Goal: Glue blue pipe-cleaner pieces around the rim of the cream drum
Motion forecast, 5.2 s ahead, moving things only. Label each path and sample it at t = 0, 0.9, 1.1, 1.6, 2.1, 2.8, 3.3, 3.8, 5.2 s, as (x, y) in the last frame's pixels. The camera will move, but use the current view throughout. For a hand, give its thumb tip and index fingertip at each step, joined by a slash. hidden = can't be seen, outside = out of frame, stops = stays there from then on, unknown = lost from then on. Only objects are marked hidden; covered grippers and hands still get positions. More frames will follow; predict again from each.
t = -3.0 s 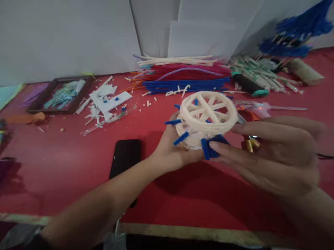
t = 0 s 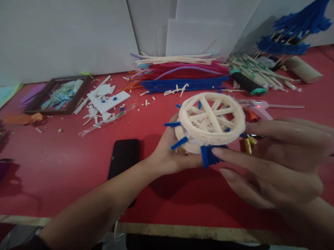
cream pipe-cleaner drum: (209, 124) (208, 124) (210, 124) (193, 116) (206, 117) (173, 105) (174, 109) hidden (178, 109)
pink hot glue gun: (259, 109) (259, 109) (259, 109) (259, 109) (259, 109) (313, 91) (288, 116) (255, 149) (256, 148)
left hand: (225, 166)/(201, 101) (224, 170)/(220, 141) (224, 168)/(220, 140) (213, 157)/(202, 122) (217, 159)/(211, 124) (202, 127)/(189, 111) (208, 131)/(167, 95) unknown
right hand: (220, 162)/(216, 151) (217, 165)/(224, 154) (220, 161)/(223, 158) (241, 141)/(246, 115) (220, 142)/(218, 141) (270, 100)/(272, 110) unknown

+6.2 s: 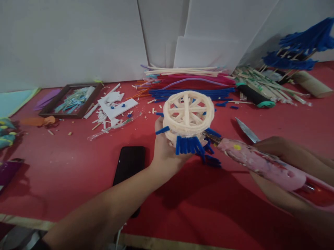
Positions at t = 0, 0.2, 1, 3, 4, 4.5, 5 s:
cream pipe-cleaner drum: (188, 119) (189, 119) (188, 119) (187, 120) hidden hidden (170, 113)
pink hot glue gun: (266, 165) (268, 163) (267, 169) (269, 179) (265, 177) (279, 166) (276, 142)
right hand: (251, 166)/(249, 157) (251, 166)/(252, 159) (253, 168)/(257, 166) (263, 172)/(251, 169) (257, 176)/(253, 167) (258, 172)/(253, 161) unknown

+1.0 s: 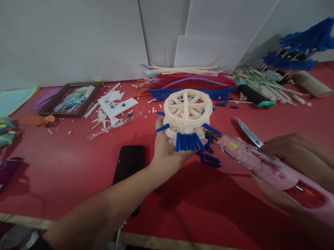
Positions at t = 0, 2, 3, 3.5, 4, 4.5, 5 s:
cream pipe-cleaner drum: (188, 118) (187, 119) hidden hidden (170, 112) stops
pink hot glue gun: (266, 167) (269, 177) (267, 175) (281, 164) (279, 140) (277, 124) (277, 124)
left hand: (205, 143)/(172, 108) (182, 118)/(166, 106) unknown
right hand: (252, 167)/(257, 165) (263, 171)/(251, 168) (257, 175)/(253, 166) (257, 171)/(253, 160) unknown

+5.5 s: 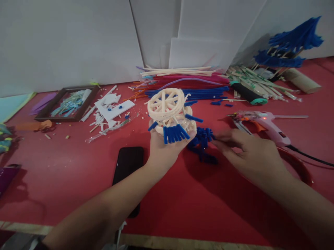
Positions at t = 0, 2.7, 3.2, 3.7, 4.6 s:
cream pipe-cleaner drum: (170, 114) (203, 127) (204, 128) (192, 123) (176, 115)
short blue pipe-cleaner piece: (211, 138) hidden (215, 149) (208, 142) (192, 125)
left hand: (199, 129)/(180, 119) (230, 165)/(193, 122) (235, 163)/(197, 115) unknown

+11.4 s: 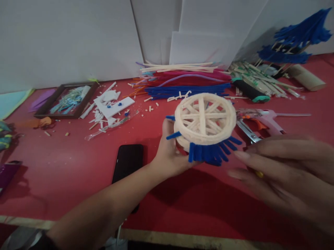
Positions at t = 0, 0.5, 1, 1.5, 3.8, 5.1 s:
cream pipe-cleaner drum: (204, 125) (214, 130) (217, 131) (217, 131) (185, 118) hidden
pink hot glue gun: (268, 119) (268, 119) (268, 119) (268, 119) (284, 165) (271, 162)
left hand: (227, 162)/(188, 111) (217, 164)/(195, 117) (221, 176)/(196, 113) (222, 172)/(200, 114) (208, 147)/(175, 107) unknown
right hand: (230, 164)/(232, 150) (238, 178)/(242, 161) (247, 170)/(245, 161) (256, 176)/(234, 171) (244, 162)/(240, 153) (250, 158)/(248, 152)

